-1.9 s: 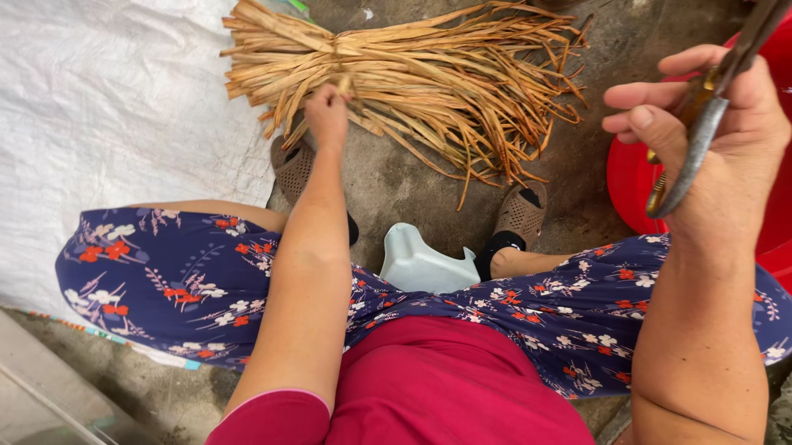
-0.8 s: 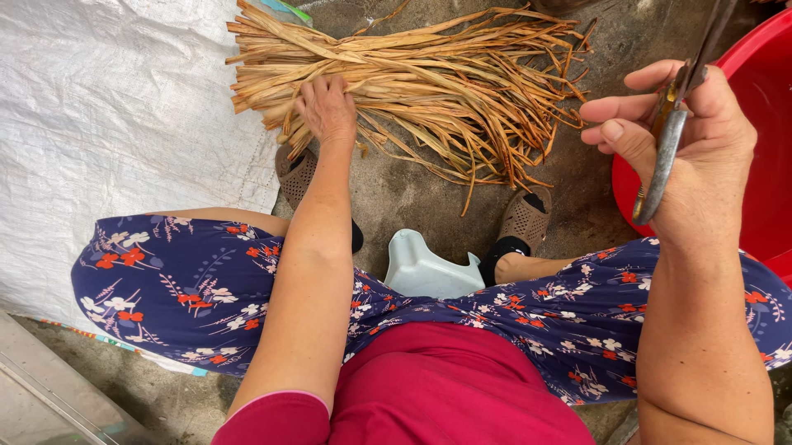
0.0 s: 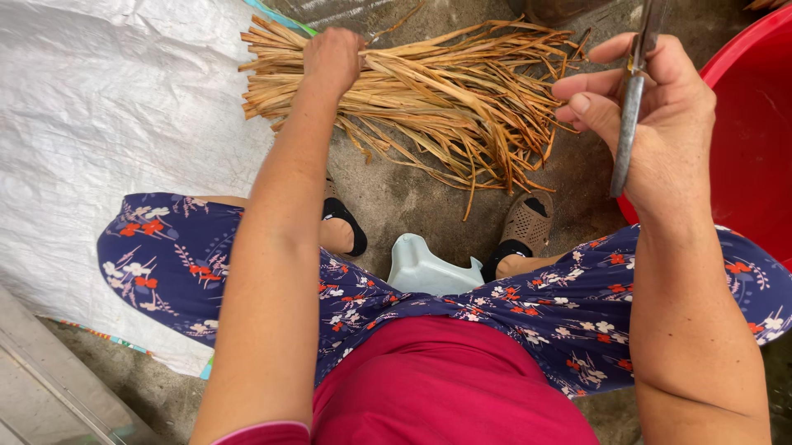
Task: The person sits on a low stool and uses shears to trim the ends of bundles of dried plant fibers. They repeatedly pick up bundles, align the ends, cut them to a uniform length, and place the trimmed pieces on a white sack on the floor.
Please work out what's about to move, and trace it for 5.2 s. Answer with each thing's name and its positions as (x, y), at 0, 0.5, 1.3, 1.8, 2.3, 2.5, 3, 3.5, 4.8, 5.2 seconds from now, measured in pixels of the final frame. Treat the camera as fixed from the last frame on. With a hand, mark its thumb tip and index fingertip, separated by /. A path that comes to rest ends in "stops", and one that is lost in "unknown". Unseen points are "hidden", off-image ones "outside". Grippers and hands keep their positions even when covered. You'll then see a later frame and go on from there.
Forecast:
metal shears: (639, 59) (579, 35) (527, 38) (436, 180) (422, 222) (490, 144) (594, 33) (613, 29) (466, 163) (530, 134)
large bundle of dried fibers: (408, 89) (420, 114) stops
few long dried fiber strands: (371, 57) (312, 19) (406, 28) (348, 55) (347, 77) (328, 41) outside (386, 92) (397, 66) (357, 48)
left hand: (362, 61)/(361, 50) (345, 12)/(330, 4) outside unknown
right hand: (575, 92)/(602, 50) (531, 65)/(547, 33) (457, 90)/(473, 56) (408, 192)/(417, 175) (432, 239)/(429, 218) (477, 144)/(470, 123) (535, 81)/(560, 14) (534, 71)/(565, 17) (437, 197)/(436, 174) (523, 150)/(521, 96)

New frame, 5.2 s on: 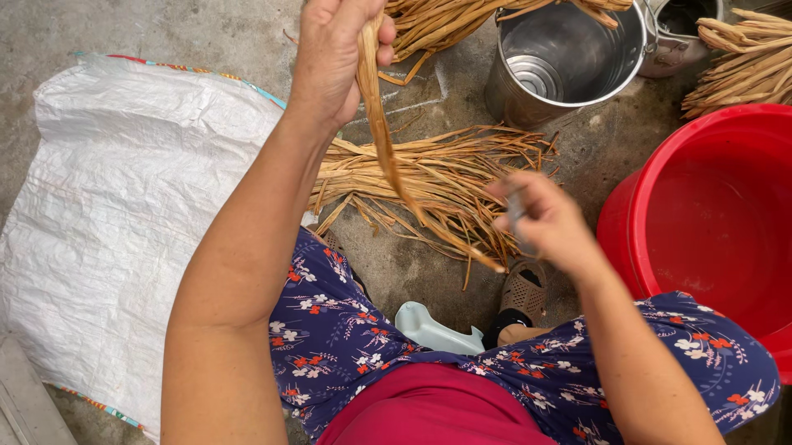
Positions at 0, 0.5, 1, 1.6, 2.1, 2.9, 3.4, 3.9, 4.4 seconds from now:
metal shears: (515, 208) (597, 144) (597, 158) (542, 153) (506, 160) (547, 162) (511, 156) (554, 171) (510, 182)
few long dried fiber strands: (381, 136) (485, 152) (492, 168) (446, 156) (441, 150) (451, 154) (464, 143) (483, 129) (458, 156)
left hand: outside (504, 157)/(500, 139) (515, 191)/(503, 162) (482, 144)/(482, 133) (479, 133)/(477, 128) (478, 128)/(477, 110) (474, 128)/(480, 82) (436, 105)/(425, 73) (478, 156)/(487, 118)
right hand: (510, 220)/(505, 178) (521, 177)/(570, 138) (517, 185)/(572, 140) (487, 194)/(529, 130) (462, 205)/(502, 147) (480, 187)/(514, 154) (459, 185)/(488, 156) (491, 177)/(531, 155) (467, 192)/(503, 155)

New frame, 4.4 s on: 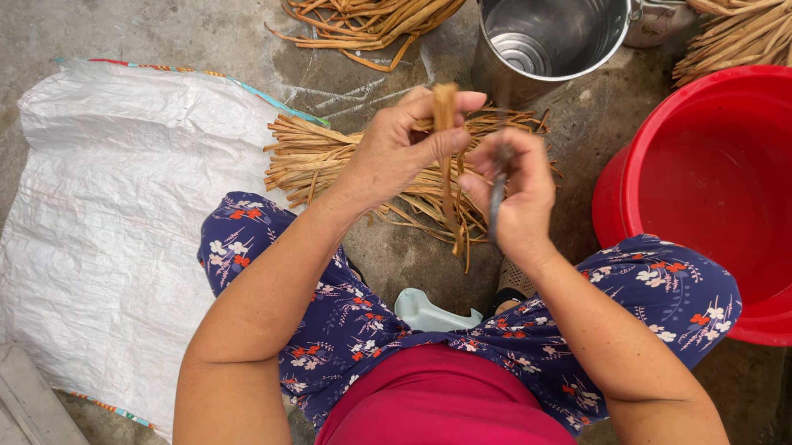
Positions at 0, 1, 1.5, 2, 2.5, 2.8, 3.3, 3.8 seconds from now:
metal shears: (501, 167) (568, 161) (494, 151) (493, 150) (491, 156) (495, 151) (496, 151) (501, 147)
few long dried fiber strands: (447, 142) (488, 162) (470, 142) (474, 143) (469, 147) stops
left hand: (466, 141)/(475, 102) (481, 172)/(489, 154) (463, 126)/(466, 110) (467, 120)/(468, 121) (465, 119)/(462, 122) (469, 118)/(469, 110) (473, 123)/(472, 117) (468, 121)/(467, 122)
right hand: (458, 179)/(493, 139) (501, 166)/(544, 132) (450, 195)/(493, 134) (452, 190)/(481, 140) (459, 190)/(479, 160) (460, 183)/(480, 141) (460, 183)/(481, 141) (467, 178)/(484, 154)

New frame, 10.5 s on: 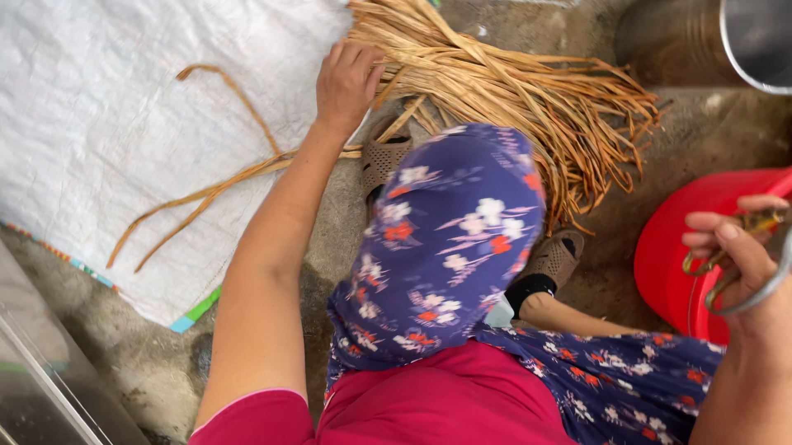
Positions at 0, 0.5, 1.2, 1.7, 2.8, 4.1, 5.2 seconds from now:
metal shears: (770, 235) (727, 212) (664, 207) (451, 217) (479, 81) (663, 195) outside
large bundle of dried fibers: (495, 87) (495, 87) (495, 87) (494, 118) outside (438, 65) outside
left hand: (382, 72)/(379, 62) (402, 84)/(405, 55) (450, 105)/(474, 32) (468, 111)/(466, 46) (453, 27)/outside (492, 135)/(499, 92) (734, 192)/(729, 161)
right hand: (723, 228)/(742, 213) (674, 216)/(693, 196) (620, 224)/(632, 204) (443, 234)/(460, 216) (466, 81)/(477, 64) (655, 231)/(673, 192) outside

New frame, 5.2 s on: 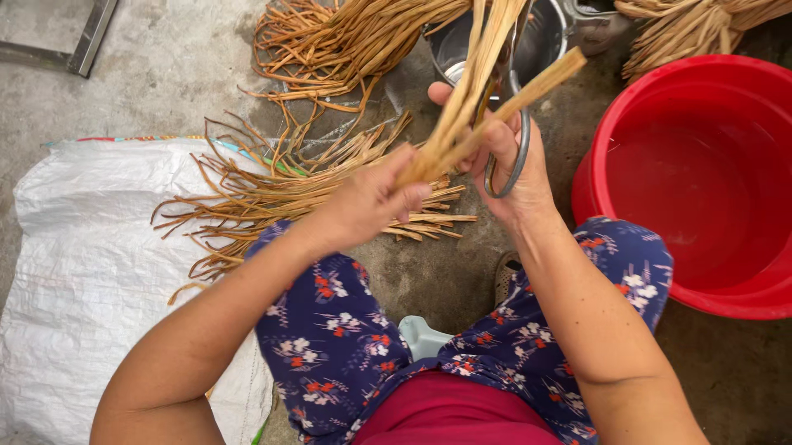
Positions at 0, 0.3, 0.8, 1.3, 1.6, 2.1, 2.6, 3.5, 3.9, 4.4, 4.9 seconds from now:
metal shears: (510, 93) (520, 76) (602, 59) (529, 104) (553, 91) (481, 126) (463, 137) (455, 146) (459, 147) (474, 149) (518, 136)
handful of dried fiber stalks: (452, 130) (474, 122) (470, 125) (452, 123) (458, 123) (411, 120) (414, 124) (403, 127) (410, 125) (421, 128) (460, 138)
left hand: (428, 190)/(426, 175) (477, 189)/(466, 92) (476, 154)/(487, 135) (470, 148)/(466, 132) (475, 156)/(474, 142) (427, 129)/(434, 114) (430, 138)/(442, 121) (424, 133)/(432, 125) (433, 136)/(438, 126) (440, 137)/(446, 124) (475, 167)/(472, 126)
right hand: (494, 133)/(465, 93) (467, 138)/(490, 75) (535, 100)/(579, 48) (479, 136)/(518, 76) (490, 126)/(524, 82) (444, 172)/(475, 98) (425, 187)/(457, 120) (418, 195)/(458, 128) (419, 193)/(456, 133) (440, 179)/(458, 142) (462, 160)/(503, 121)

